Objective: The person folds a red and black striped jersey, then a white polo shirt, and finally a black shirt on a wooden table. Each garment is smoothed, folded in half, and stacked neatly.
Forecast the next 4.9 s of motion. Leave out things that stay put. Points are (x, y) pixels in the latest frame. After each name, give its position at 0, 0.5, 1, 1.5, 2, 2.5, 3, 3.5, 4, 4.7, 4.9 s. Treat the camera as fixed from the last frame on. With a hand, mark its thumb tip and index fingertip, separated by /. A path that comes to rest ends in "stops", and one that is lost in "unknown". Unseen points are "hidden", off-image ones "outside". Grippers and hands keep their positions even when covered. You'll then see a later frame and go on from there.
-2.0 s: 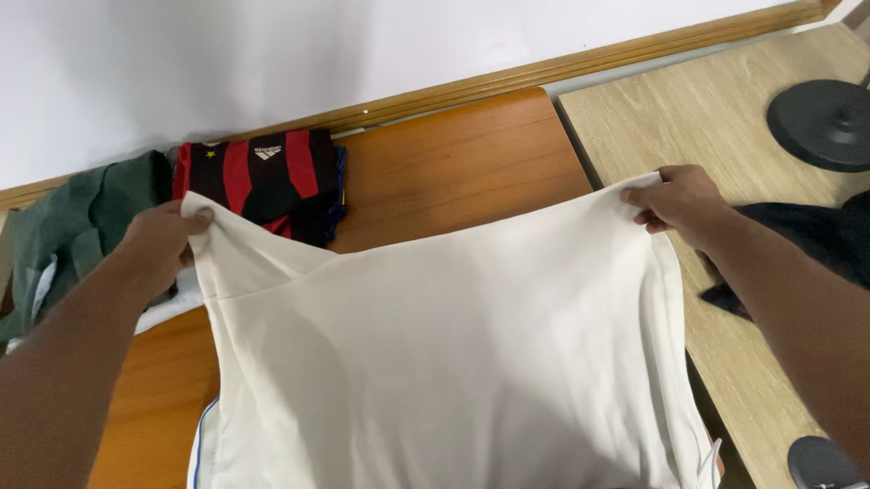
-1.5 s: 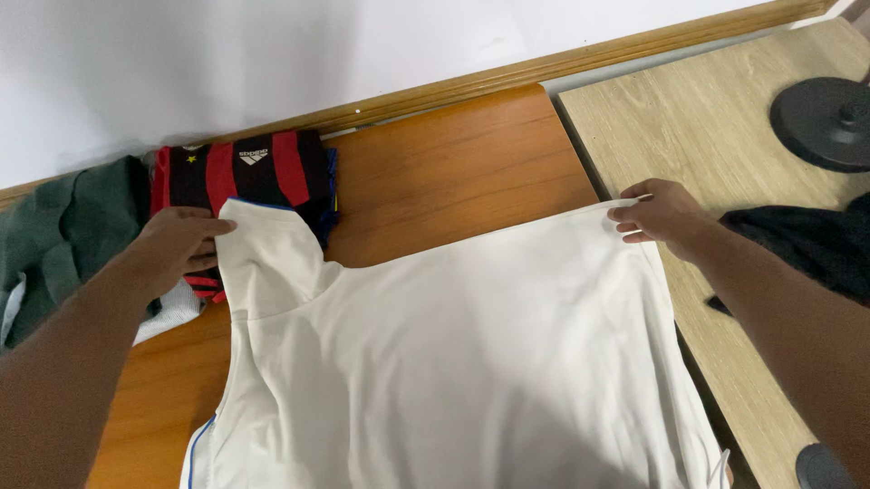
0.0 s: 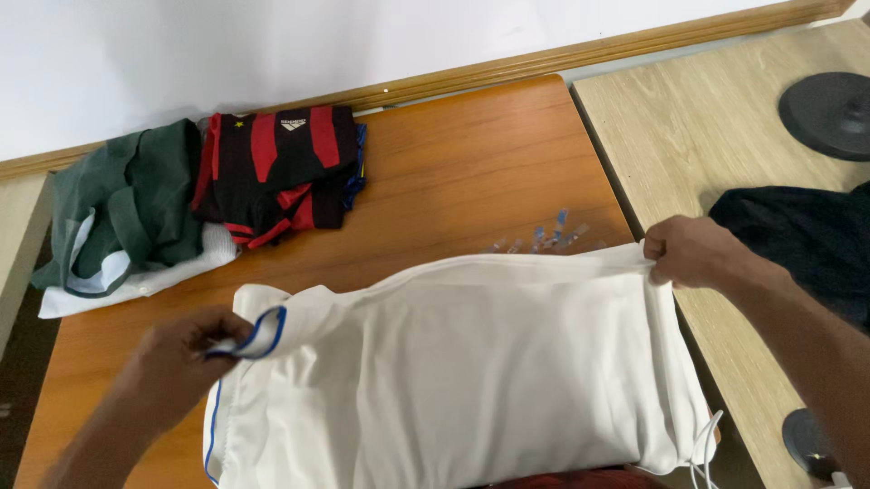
white polo shirt with blue trim: (455, 380) (468, 398) (462, 392) (450, 387) (444, 348) (438, 336) (429, 343) (433, 339) (424, 368) (424, 371) (420, 376)
left hand: (244, 358)/(253, 339) (324, 403)/(316, 404) (297, 313)/(294, 304) (252, 345)/(241, 329) (223, 275)/(218, 263) (219, 243)/(226, 234) (349, 332)/(338, 283) (354, 380)/(341, 346) (314, 407)/(317, 368) (271, 369)/(276, 358) (243, 289)/(227, 262)
right hand: (654, 284)/(653, 267) (653, 315)/(669, 306) (614, 275)/(612, 248) (625, 266)/(639, 258) (625, 201)/(640, 194) (628, 204)/(628, 187) (520, 303)/(521, 250) (543, 318)/(560, 268) (416, 388)/(375, 353) (370, 389)/(360, 354) (342, 335)/(366, 275)

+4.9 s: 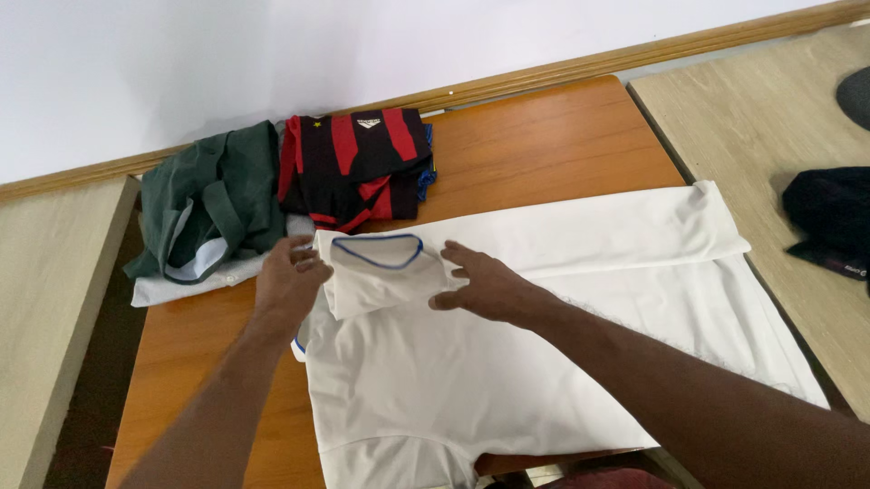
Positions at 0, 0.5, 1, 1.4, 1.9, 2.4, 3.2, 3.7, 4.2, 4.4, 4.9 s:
white polo shirt with blue trim: (530, 333) (531, 319) (531, 319) (531, 319) (520, 311) (511, 308) (504, 280) (504, 280) (518, 283) (517, 295) (510, 303)
left hand: (331, 268)/(311, 245) (366, 365)/(331, 336) (384, 415)/(325, 393) (369, 452)/(320, 477) (341, 458)/(329, 471) outside (270, 314)/(284, 306) (340, 400)/(326, 417) (334, 373)/(344, 379) (313, 388)/(317, 397) (373, 326)/(351, 335)
right hand: (438, 304)/(449, 251) (526, 316)/(535, 285) (649, 335)/(664, 298) (716, 328)/(775, 294) (730, 350)/(776, 352) (769, 386)/(780, 379) (778, 252)/(759, 256) (715, 304)/(720, 313) (733, 299)/(754, 314) (746, 317)/(757, 327) (674, 304)/(691, 288)

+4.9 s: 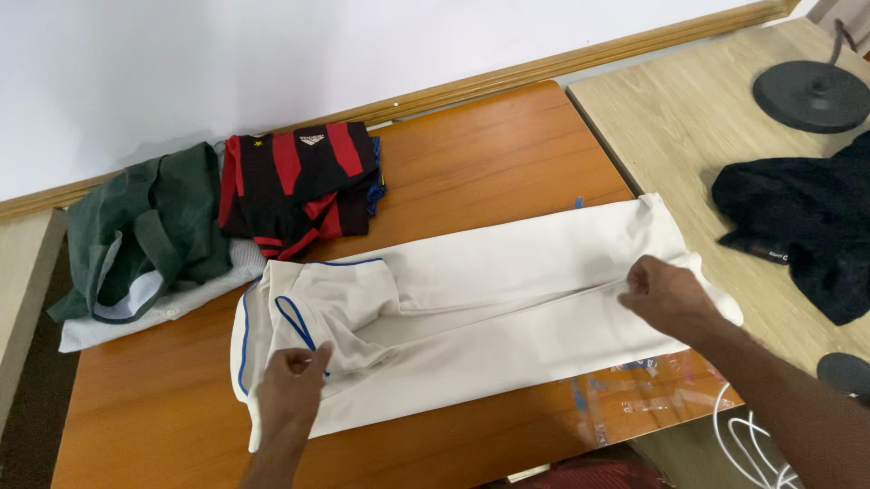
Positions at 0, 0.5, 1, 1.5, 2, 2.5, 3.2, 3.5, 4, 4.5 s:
white polo shirt with blue trim: (469, 312) (471, 316) (468, 314) (481, 312) (492, 310) (485, 314) (491, 309) (486, 308) (473, 309) (477, 308)
left hand: (328, 348)/(307, 360) (369, 323)/(326, 332) (358, 320)/(336, 337) (364, 262)/(361, 255) (359, 353)/(339, 315) (346, 281)/(339, 269) (292, 383)/(302, 367) (309, 379)/(301, 371) (367, 379)/(345, 373) (425, 346)/(366, 328)
right hand: (620, 304)/(635, 288) (612, 311)/(627, 306) (608, 304)/(623, 303) (588, 294)/(602, 288) (424, 327)/(426, 303) (396, 295)/(405, 286) (426, 356)/(425, 362) (455, 349)/(456, 353) (574, 296)/(571, 297) (660, 271)/(688, 231)

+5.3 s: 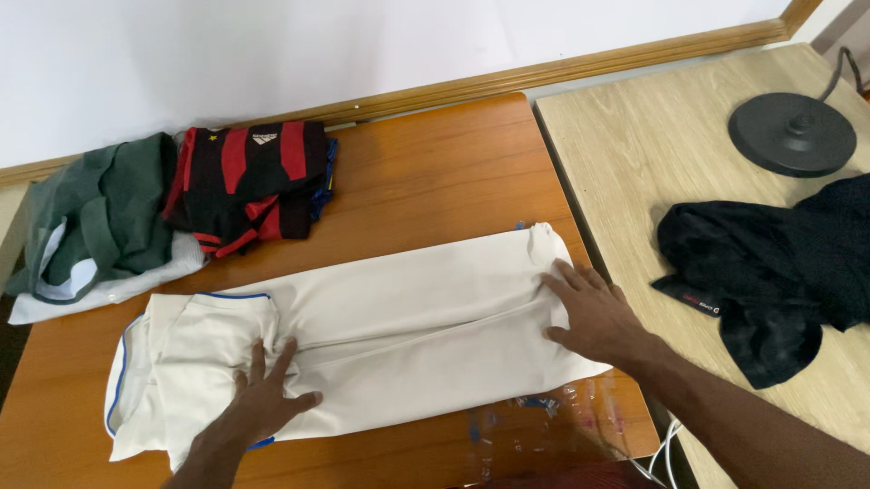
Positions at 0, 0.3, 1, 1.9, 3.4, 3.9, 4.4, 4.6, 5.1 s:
white polo shirt with blue trim: (360, 340) (369, 347) (369, 347) (382, 349) stops
left hand: (321, 395)/(292, 338) (357, 365)/(318, 316) (430, 362)/(402, 306) (421, 350)/(407, 312) (435, 362)/(415, 311) (456, 383)/(438, 316) (466, 396)/(458, 331) stops
right hand: (545, 336)/(544, 278) (536, 314)/(531, 255) (531, 306)/(544, 249) (566, 260)/(556, 257) (557, 271)/(560, 244) (551, 317)/(566, 278) (556, 290)/(556, 285) (559, 290)/(564, 286) (562, 297)/(598, 300)

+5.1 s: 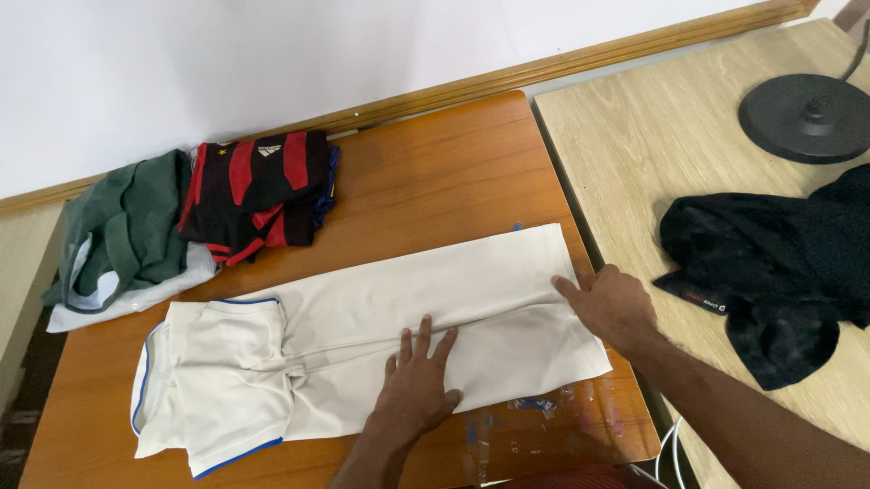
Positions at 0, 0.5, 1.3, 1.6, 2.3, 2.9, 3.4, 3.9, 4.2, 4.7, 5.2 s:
white polo shirt with blue trim: (371, 346) (370, 346) (334, 349) (322, 351) (321, 356) (374, 339) (400, 323) (374, 320) (364, 322) (351, 322) (336, 321)
left hand: (456, 400)/(450, 328) (490, 394)/(487, 331) (451, 294)/(466, 299) (395, 337)/(382, 333) (347, 359)/(342, 342) (252, 411)/(227, 365) (334, 372)/(316, 336) (291, 328)/(315, 330) (303, 329)/(295, 312) (288, 330)/(288, 276) (278, 343)/(263, 322)
right hand: (556, 291)/(596, 293) (539, 305)/(550, 298) (448, 325)/(460, 292) (428, 343)/(435, 333) (464, 315)/(493, 316) (524, 293)/(546, 283) (509, 241)/(521, 211) (277, 366)/(298, 352) (334, 369)/(353, 349) (300, 393)/(317, 381) (367, 321)/(395, 294)

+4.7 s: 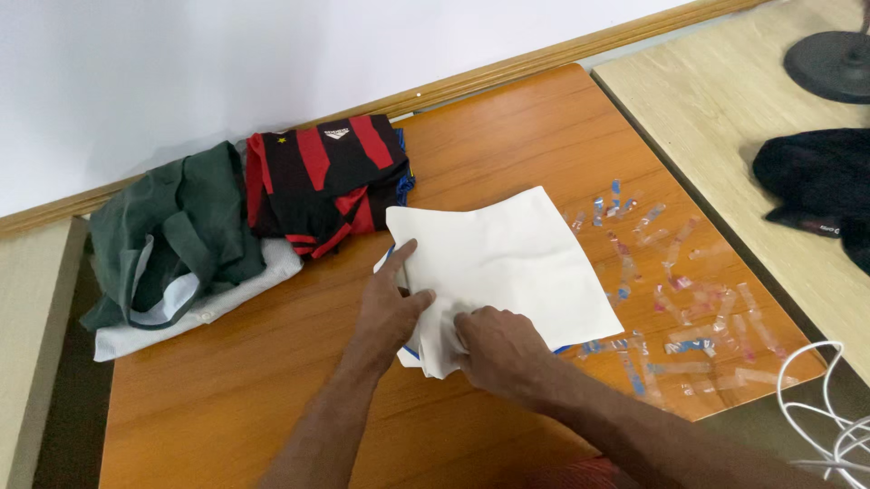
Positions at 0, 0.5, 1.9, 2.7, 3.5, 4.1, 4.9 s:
white polo shirt with blue trim: (496, 283) (475, 286) (526, 298) (509, 290) (496, 300) (499, 313) (507, 319)
left hand: (428, 301)/(411, 249) (406, 322)/(366, 310) (375, 296)/(412, 314) (461, 363)/(452, 372) (426, 328)/(425, 340) (414, 302)/(381, 308) (431, 272)/(398, 265)
right hand: (461, 360)/(474, 347) (514, 279)/(538, 248) (611, 179)/(585, 210) (582, 277)/(587, 275) (552, 271)/(567, 247) (556, 301)/(568, 276) (574, 337)/(588, 316)

